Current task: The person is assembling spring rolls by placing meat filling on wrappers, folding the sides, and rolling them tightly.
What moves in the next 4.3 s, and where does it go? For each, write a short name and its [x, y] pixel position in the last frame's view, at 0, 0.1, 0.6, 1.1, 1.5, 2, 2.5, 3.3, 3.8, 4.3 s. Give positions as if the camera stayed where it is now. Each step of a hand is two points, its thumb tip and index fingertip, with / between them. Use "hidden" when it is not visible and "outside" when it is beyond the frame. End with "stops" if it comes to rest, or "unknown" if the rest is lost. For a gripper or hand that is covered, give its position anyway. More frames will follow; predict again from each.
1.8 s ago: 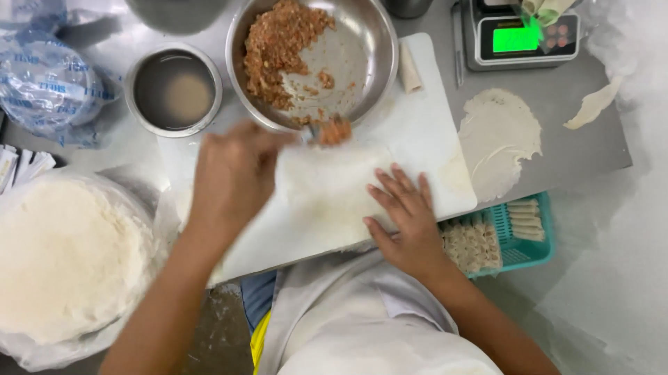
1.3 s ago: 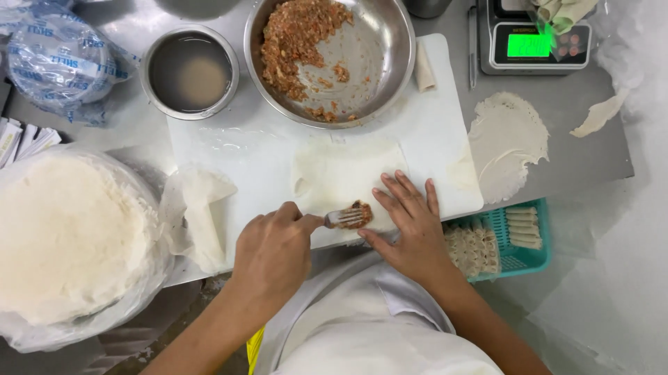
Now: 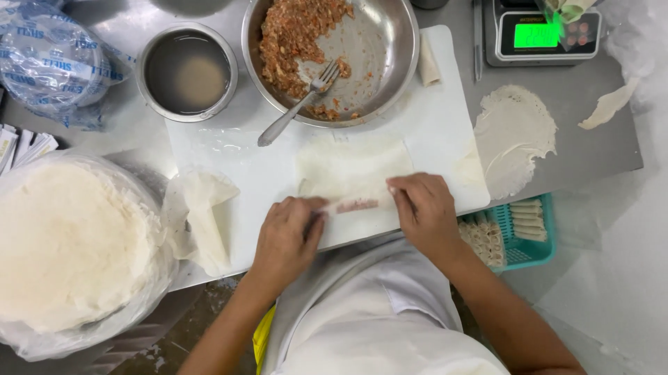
spring roll wrapper: [353, 177] [351, 175] [348, 171] [357, 168] [354, 168] [347, 170] [350, 169] [348, 170] [352, 197] [352, 197]
portion of meat filling: [357, 205] [357, 205] [347, 195] hidden hidden hidden hidden hidden hidden hidden
left hand: [321, 218]/[321, 211] [318, 203]/[319, 195] [331, 201]/[336, 192] [339, 203]/[349, 194] [350, 211]/[364, 199] [293, 197]/[308, 195] [323, 202]/[343, 183] [339, 214]/[347, 213] [162, 123]/[193, 90] [242, 184]/[286, 140]
right hand: [390, 188]/[385, 184] [389, 177]/[386, 166] [358, 193]/[357, 189] [366, 212]/[355, 201] [380, 200]/[374, 192] [357, 202]/[350, 199] [374, 201]/[368, 196] [348, 212]/[340, 192] [347, 238]/[346, 218] [356, 234]/[346, 221]

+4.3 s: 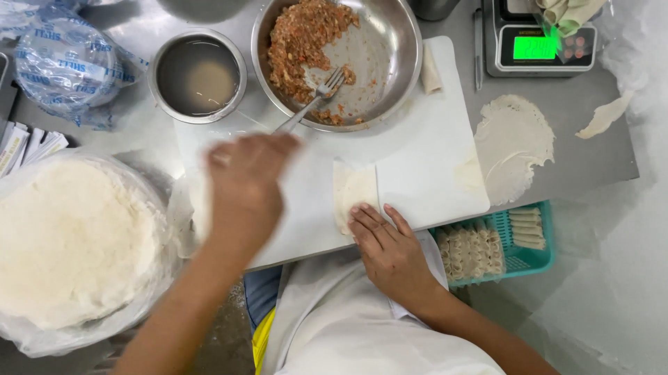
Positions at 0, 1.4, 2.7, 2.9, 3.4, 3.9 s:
spring roll wrapper: [356, 198] [355, 195] [356, 179] [354, 170] [359, 180] [360, 220]
left hand: [249, 183]/[293, 141] [347, 217]/[348, 207] [342, 185]/[346, 170] [338, 167]/[339, 165] [349, 188]/[350, 170] [347, 224]/[344, 215]
right hand: [359, 235]/[349, 222] [367, 211]/[363, 210] [366, 183]/[363, 176] [365, 162]/[365, 164] [369, 185]/[365, 175] [372, 221]/[366, 210]

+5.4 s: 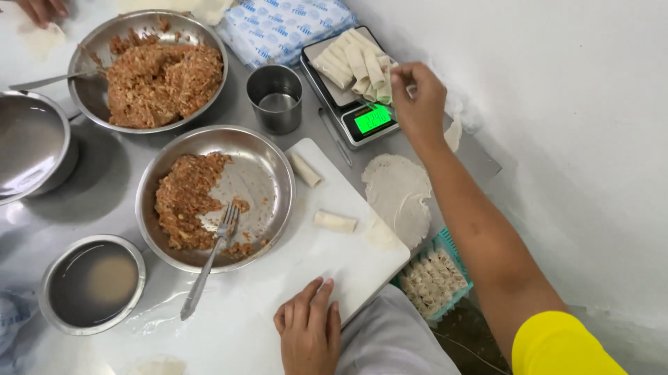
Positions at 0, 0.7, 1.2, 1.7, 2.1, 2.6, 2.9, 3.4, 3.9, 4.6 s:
white spring roll: [391, 79] [407, 64] [337, 38] [357, 41] [353, 40] [344, 54] stops
white spring roll: hidden hidden hidden hidden hidden [387, 81] [388, 75] [393, 74] [356, 54] [366, 59]
left hand: [334, 303]/[329, 283] [328, 297]/[331, 279] [324, 302]/[329, 284] [324, 307]/[332, 287] stops
right hand: [396, 76]/[394, 77] [417, 67]/[400, 53] [334, 49]/[343, 28] [349, 54]/[361, 44] [359, 45]/[362, 35] [401, 28]/[412, 38] [387, 72]/[396, 62] [391, 79]/[400, 63] [361, 57]/[360, 49] [386, 78]/[371, 64]

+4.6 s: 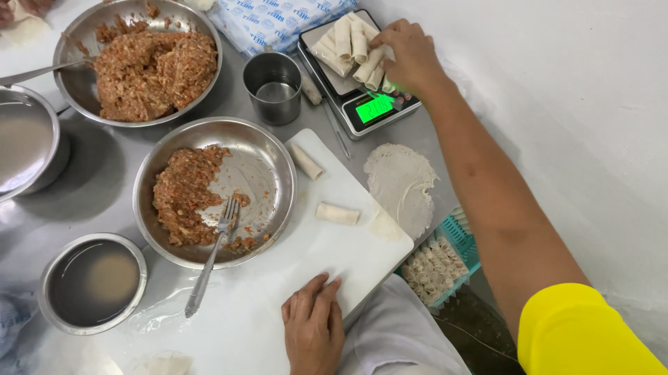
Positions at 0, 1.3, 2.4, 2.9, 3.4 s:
spring roll wrapper: [337, 214] [336, 211] [385, 73] stops
white spring roll: [310, 87] [310, 87] [310, 87] [345, 62] [386, 30]
right hand: [386, 63]/[371, 48] [341, 224]/[336, 201] [322, 88]/[316, 81] [316, 99]/[310, 80] [385, 47]/[398, 45]

